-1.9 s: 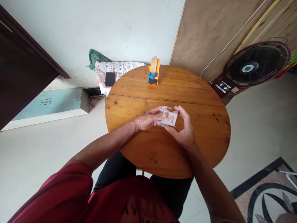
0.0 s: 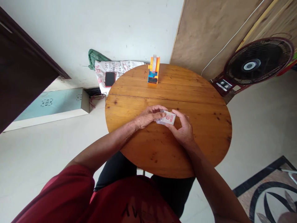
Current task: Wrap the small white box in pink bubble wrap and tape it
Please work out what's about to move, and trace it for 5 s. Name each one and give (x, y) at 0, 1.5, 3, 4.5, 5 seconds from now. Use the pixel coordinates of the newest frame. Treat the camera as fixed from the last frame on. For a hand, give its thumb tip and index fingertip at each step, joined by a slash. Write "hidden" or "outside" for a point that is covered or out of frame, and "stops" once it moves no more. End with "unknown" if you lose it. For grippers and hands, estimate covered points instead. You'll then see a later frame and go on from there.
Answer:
small white box: (168, 118) (167, 118) (166, 123) (163, 121) (163, 122)
right hand: (166, 123)/(171, 110) (165, 123)/(172, 110) (173, 120)/(170, 120) (165, 125)/(168, 113) (164, 127)/(167, 112)

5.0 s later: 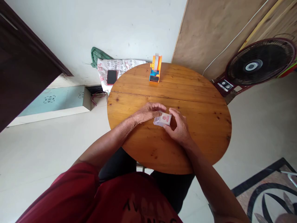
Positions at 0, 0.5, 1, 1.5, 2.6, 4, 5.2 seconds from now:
right hand: (164, 125)/(168, 110) (164, 123)/(169, 110) (163, 125)/(168, 111) (164, 124)/(169, 111) (163, 124)/(168, 111) (166, 118)/(166, 115) (168, 117)/(165, 118)

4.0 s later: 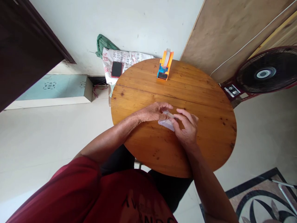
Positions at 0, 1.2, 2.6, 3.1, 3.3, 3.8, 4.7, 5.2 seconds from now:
small white box: (168, 121) (168, 122) (170, 120) (169, 121) (168, 121) (169, 120) (174, 121) (172, 128)
pink bubble wrap sheet: (167, 121) (168, 122) (169, 121) (168, 121) (167, 121) (167, 121) (175, 118) (175, 117)
left hand: (169, 119)/(173, 110) (171, 120)/(174, 113) (172, 120)/(175, 111) (164, 114)/(170, 108) (163, 114)/(170, 108) (165, 115)/(171, 108) (170, 127)/(179, 102) (178, 117)/(180, 112)
right hand: (173, 119)/(172, 116) (176, 119)/(172, 119) (170, 126)/(175, 112) (174, 123)/(174, 116) (172, 120)/(172, 118) (174, 118)/(174, 120) (186, 110)/(184, 112) (195, 101)/(193, 102)

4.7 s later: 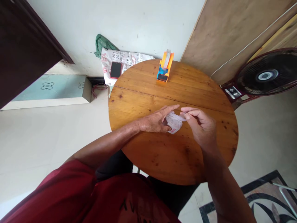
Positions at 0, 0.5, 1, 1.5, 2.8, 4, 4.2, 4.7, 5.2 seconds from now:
pink bubble wrap sheet: (174, 122) (175, 121) (174, 122) (172, 124) (179, 117) (180, 114) (178, 114) (176, 114) (175, 116)
left hand: (170, 131)/(179, 106) (178, 122)/(180, 116) (175, 116)/(172, 116) (187, 116)/(182, 114) (181, 110)/(171, 108) (175, 107)/(174, 102) (173, 118)/(180, 105) (165, 142)/(166, 145) (169, 126)/(171, 125)
right hand: (187, 115)/(185, 116) (196, 104)/(194, 106) (197, 97)/(193, 100) (182, 113)/(184, 116) (197, 105)/(189, 105) (200, 103)/(197, 106) (199, 104)/(197, 106) (200, 105)/(197, 107) (197, 107)/(194, 109)

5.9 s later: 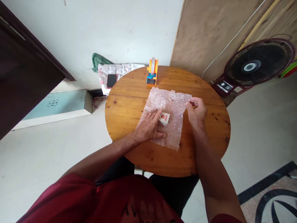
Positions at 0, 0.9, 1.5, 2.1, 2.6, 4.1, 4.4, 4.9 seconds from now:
small white box: (164, 118) (164, 118) (164, 118) (169, 114) (175, 110) (200, 113) stops
pink bubble wrap sheet: (165, 118) (160, 112) (162, 120) (160, 117) (161, 120) (159, 121) (160, 122) (161, 119)
left hand: (164, 136)/(162, 107) (161, 127)/(164, 111) (164, 136)/(162, 108) (164, 136)/(161, 108) (166, 126)/(165, 111) (172, 137)/(172, 118) (165, 119)/(163, 108) (165, 123)/(161, 107)
right hand: (187, 103)/(189, 101) (155, 129)/(153, 132) (173, 114)/(169, 109) (169, 119)/(168, 110) (174, 115)/(174, 108) (169, 110)/(167, 104) (169, 112)/(168, 105) (170, 112)/(172, 103)

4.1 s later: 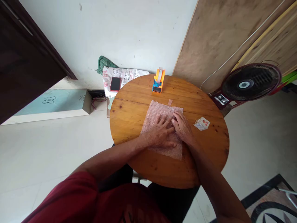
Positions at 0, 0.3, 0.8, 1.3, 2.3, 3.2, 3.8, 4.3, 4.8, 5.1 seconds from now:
small white box: (202, 124) (202, 124) (202, 124) (202, 124) (203, 124) (174, 122) (169, 124) stops
left hand: (176, 146)/(176, 126) (169, 128)/(168, 116) (169, 132)/(165, 115) (168, 138)/(169, 121) (169, 139)/(169, 121) (164, 133)/(169, 118) (164, 117)/(168, 113) (165, 116)/(168, 116) stops
right hand: (173, 119)/(172, 113) (173, 121)/(172, 114) (174, 120)/(176, 112) (176, 120)/(177, 112) (202, 125)/(206, 117) (174, 124)/(174, 115) (169, 130)/(168, 116) (168, 131)/(166, 119) stops

